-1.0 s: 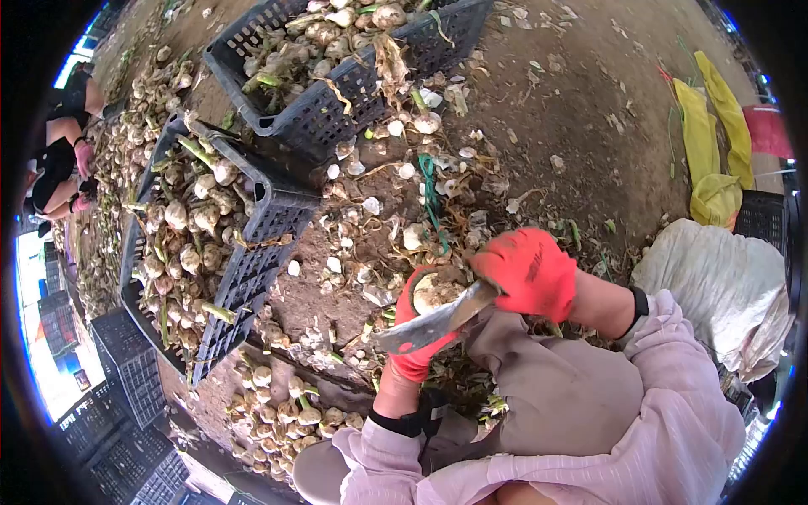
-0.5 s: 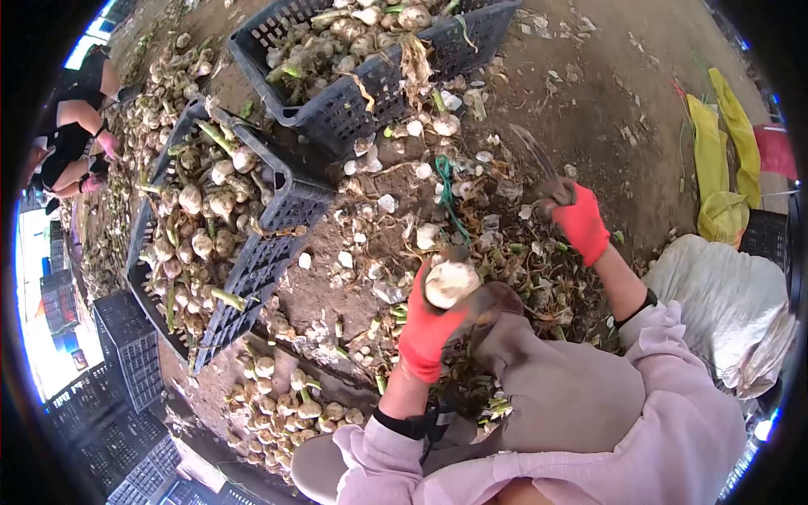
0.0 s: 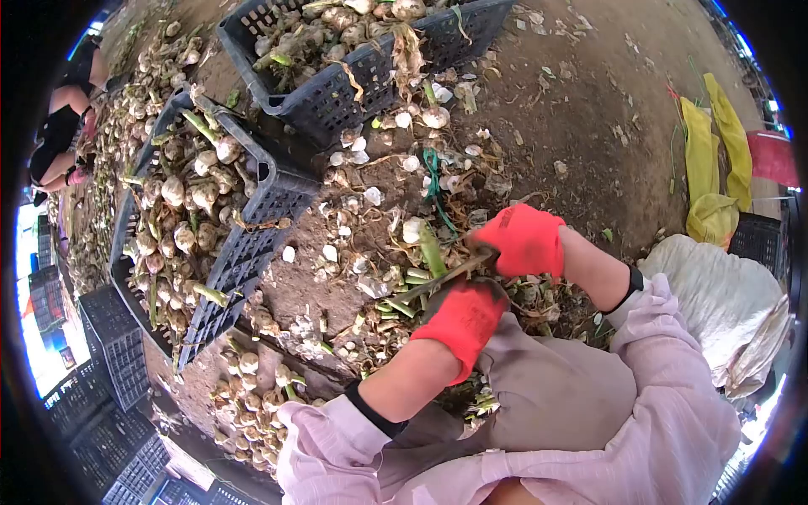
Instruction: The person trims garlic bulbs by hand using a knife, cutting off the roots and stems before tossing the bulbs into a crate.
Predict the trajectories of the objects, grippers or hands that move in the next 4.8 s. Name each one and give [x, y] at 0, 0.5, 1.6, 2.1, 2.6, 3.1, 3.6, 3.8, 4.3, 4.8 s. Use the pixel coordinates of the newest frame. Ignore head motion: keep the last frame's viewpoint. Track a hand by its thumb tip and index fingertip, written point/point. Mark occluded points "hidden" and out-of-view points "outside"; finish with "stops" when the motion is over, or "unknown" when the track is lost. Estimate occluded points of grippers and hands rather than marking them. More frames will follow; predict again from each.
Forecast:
curved metal knife: [442, 278] [441, 91] hidden [438, 276] [464, 242] [486, 212] [427, 309] [431, 303] [481, 203] [438, 298]
garlic bulb: [436, 116] [431, 113] [444, 301] [462, 292] hidden hidden hidden hidden hidden hidden
garlic bulb: [414, 230] [414, 230] [414, 230] [414, 230] [414, 230] [413, 248] [425, 281] [428, 282] [456, 294] [463, 301]
left hand: [465, 339]/[482, 311] [369, 346]/[341, 312] [456, 311]/[433, 266] [479, 310]/[492, 283] [337, 402]/[332, 367] [416, 252]/[420, 237] [460, 299]/[421, 255] [463, 300]/[428, 258] [464, 304]/[454, 257] [487, 308]/[488, 284]
right hand: [499, 263]/[492, 250] [440, 122]/[426, 106] [511, 223]/[509, 210] [503, 252]/[485, 236] [485, 243]/[475, 229] [463, 269]/[455, 248] [481, 285]/[473, 270] [482, 279]/[476, 263] [506, 233]/[500, 219] [499, 274]/[482, 258]

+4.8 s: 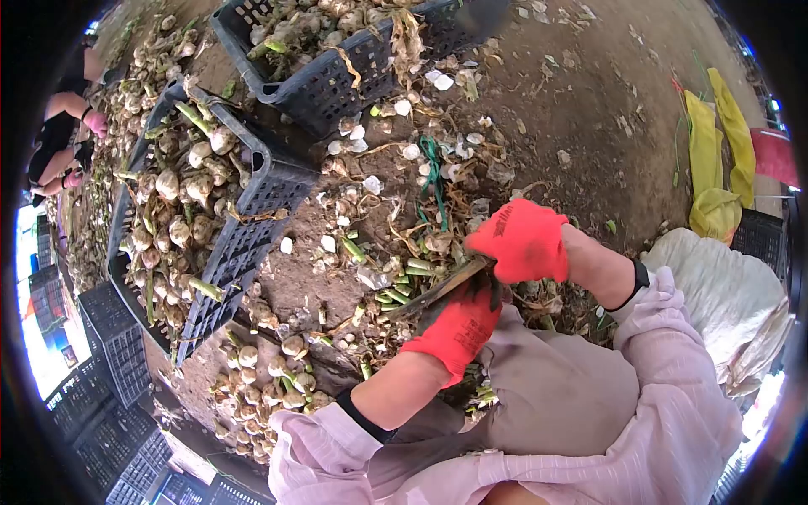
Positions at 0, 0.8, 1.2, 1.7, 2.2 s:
curved metal knife: [439, 290] [469, 219] [484, 183] [431, 299] [490, 181]
garlic bulb: [438, 242] [438, 225] [431, 258] [438, 272] [457, 275]
green twine: [433, 168] [433, 168] [463, 200] [497, 202] hidden
left hand: [490, 300]/[491, 276] [418, 295]/[405, 276] [445, 277]/[440, 246] [467, 290]/[445, 258] [489, 296]/[440, 233]
right hand: [502, 266]/[484, 249] [450, 233]/[436, 213] [498, 249]/[478, 217] [493, 280]/[483, 257] [512, 257]/[488, 240]

